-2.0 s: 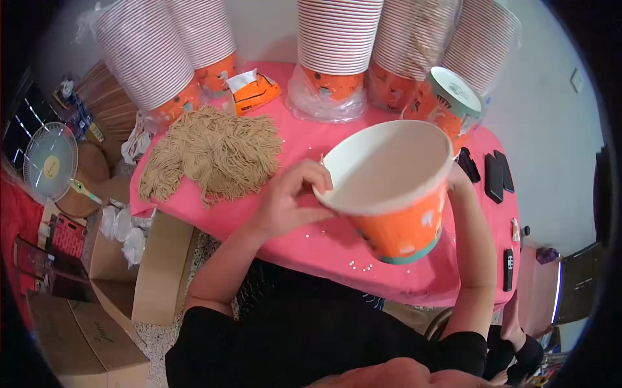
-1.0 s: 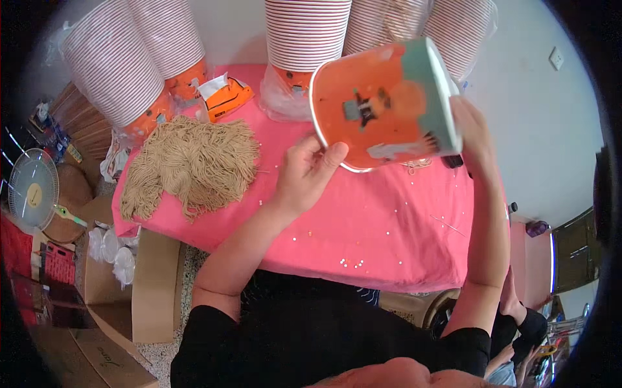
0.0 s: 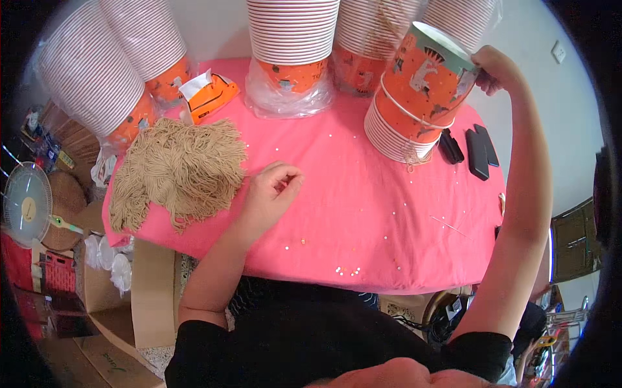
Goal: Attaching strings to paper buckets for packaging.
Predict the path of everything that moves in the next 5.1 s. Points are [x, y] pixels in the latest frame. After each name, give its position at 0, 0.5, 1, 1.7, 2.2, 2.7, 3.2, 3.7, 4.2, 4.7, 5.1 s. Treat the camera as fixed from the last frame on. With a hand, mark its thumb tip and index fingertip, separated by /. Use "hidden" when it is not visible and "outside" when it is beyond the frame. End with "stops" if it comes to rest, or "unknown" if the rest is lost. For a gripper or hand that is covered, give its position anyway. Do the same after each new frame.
orange paper bucket: [430, 78] [419, 90] stops
orange paper bucket: hidden hidden hidden hidden hidden [295, 116] [291, 128] [297, 129] [310, 133] [314, 140] [306, 139]
left hand: [300, 179]/[299, 176] [307, 189]/[305, 185] [319, 197]/[319, 192] [319, 194]/[317, 191] [310, 175]/[306, 155] [307, 193]/[214, 129] [211, 169]/[240, 115] [215, 228]/[272, 139] [232, 219]/[238, 140] [319, 199]/[284, 179] [316, 188]/[323, 175]
right hand: [468, 56]/[475, 76] [456, 74]/[465, 94] outside outside outside [348, 165]/[350, 146] [347, 187]/[346, 160] [333, 209]/[310, 195] [338, 208]/[317, 197] [355, 194]/[336, 183] [344, 186]/[326, 171]

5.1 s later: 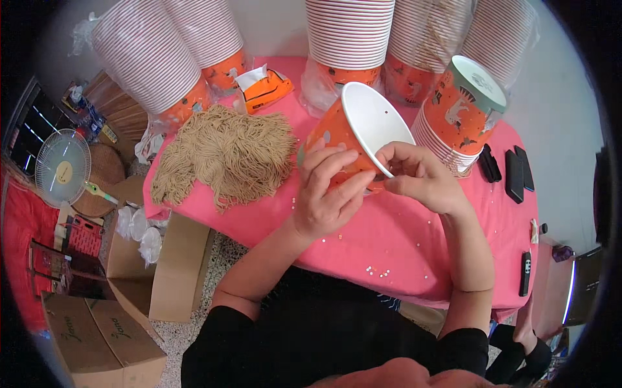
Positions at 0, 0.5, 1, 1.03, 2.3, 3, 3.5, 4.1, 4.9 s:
orange paper bucket: [358, 138] [366, 138] [366, 138] [366, 137] [396, 144] [402, 146] [401, 146] [406, 146] [412, 157]
tan twine string: hidden hidden hidden hidden hidden [299, 172] [303, 175] [368, 172] [432, 165]
left hand: [361, 186]/[370, 173] [370, 174]/[364, 163] [360, 168]/[357, 164] [359, 168]/[356, 164] [324, 179]/[324, 171] [364, 172]/[363, 168] [372, 173]/[366, 174] [377, 175]/[368, 167] [333, 184]/[343, 169]
right hand: [388, 186]/[373, 170] [386, 188]/[373, 170] [384, 190]/[373, 172] [384, 189]/[373, 171] [412, 175]/[408, 160] [406, 166]/[402, 158] [398, 160]/[396, 160] [390, 163]/[387, 165] [532, 164]/[533, 163]

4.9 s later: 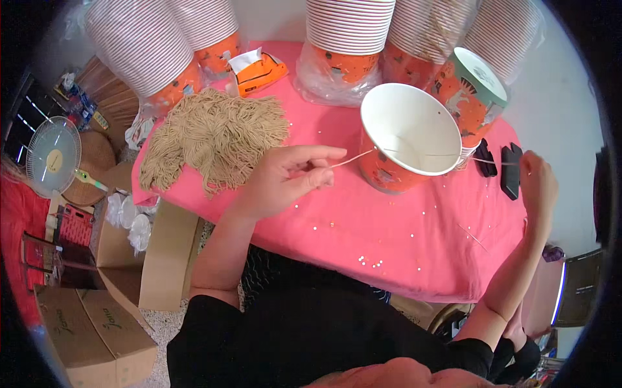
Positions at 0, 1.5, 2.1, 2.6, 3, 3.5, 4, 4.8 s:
tan twine string: [428, 154] [406, 133] [401, 139] [378, 134] [398, 130] [393, 140] [389, 144] [380, 140]
left hand: [325, 170]/[336, 155] [390, 145]/[387, 140] [372, 122]/[378, 126] [365, 119]/[373, 121] [355, 116]/[364, 118] [363, 129]/[367, 112] [379, 147]/[381, 121] [375, 146]/[379, 127]
right hand: [528, 160]/[529, 160] [415, 114]/[404, 101] [413, 126]/[410, 117] [391, 156]/[389, 151] [427, 139]/[433, 140] [421, 150]/[423, 144] [394, 142]/[401, 138] [390, 145]/[388, 146]

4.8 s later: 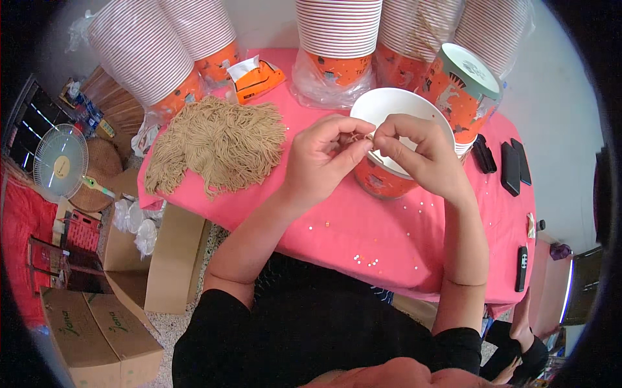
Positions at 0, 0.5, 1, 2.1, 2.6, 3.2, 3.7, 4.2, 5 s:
left hand: [366, 144]/[369, 126] [357, 146]/[357, 138] [360, 157]/[361, 148] [371, 153]/[362, 133] [363, 151]/[364, 136] [365, 150]/[366, 141] [360, 148]/[363, 148] [356, 140]/[361, 142] [358, 141]/[362, 134]
right hand: [380, 143]/[379, 144] [378, 141]/[378, 140] [378, 144]/[379, 142] [379, 146]/[381, 142] [376, 150]/[379, 150] [378, 147]/[385, 163] [374, 147]/[378, 144] [375, 145]/[373, 136] [380, 146]/[381, 141]

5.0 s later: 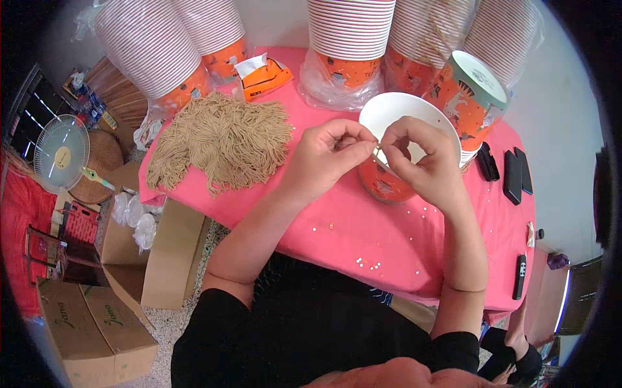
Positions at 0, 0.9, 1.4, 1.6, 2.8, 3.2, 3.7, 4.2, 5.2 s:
orange paper bucket: [405, 147] [405, 147] [405, 147] [405, 147] [411, 144] [411, 144] [377, 158] [385, 159] [385, 159]
tan twine string: [378, 148] [383, 144] [391, 136] [395, 136] [472, 132] [465, 132] [434, 140] [439, 153] [389, 160]
left hand: [367, 144]/[371, 137] [375, 142]/[379, 139] [376, 148]/[378, 143] [385, 138]/[385, 129] [368, 159]/[375, 148] [379, 164]/[383, 151] [324, 109]/[336, 106] [412, 182]/[423, 169] [377, 163]/[375, 156]
right hand: [389, 150]/[390, 145] [393, 147]/[394, 144] [404, 135]/[406, 129] [406, 142]/[409, 135] [533, 117]/[540, 117] [516, 110]/[523, 108] [494, 135]/[489, 107] [506, 129]/[501, 96] [401, 164]/[399, 162]

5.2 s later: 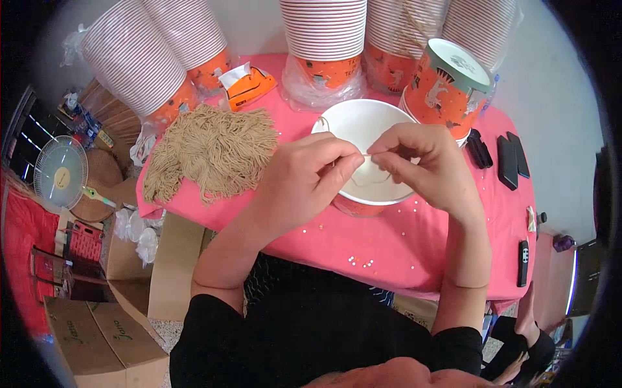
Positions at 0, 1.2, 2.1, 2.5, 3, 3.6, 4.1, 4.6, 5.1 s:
orange paper bucket: [366, 156] [377, 115] [383, 121] [381, 122] [372, 117] [361, 126] [358, 134] [355, 139] [355, 139]
tan twine string: [367, 156] [380, 111] [385, 124] [383, 126] [376, 117] [360, 116] [361, 121] [363, 149] [356, 117]
left hand: [355, 161]/[352, 153] [322, 172]/[328, 163] [323, 177]/[331, 170] [322, 177]/[330, 169] [326, 174]/[331, 160] [355, 172]/[346, 165] [307, 119]/[312, 125] [339, 143]/[333, 131] [350, 170]/[350, 164]
right hand: [379, 159]/[378, 158] [390, 165]/[388, 160] [387, 177]/[392, 171] [387, 179]/[392, 176] [380, 186]/[376, 178] [374, 158]/[364, 152] [365, 168]/[357, 156] [372, 159]/[357, 140] [361, 159]/[347, 143]

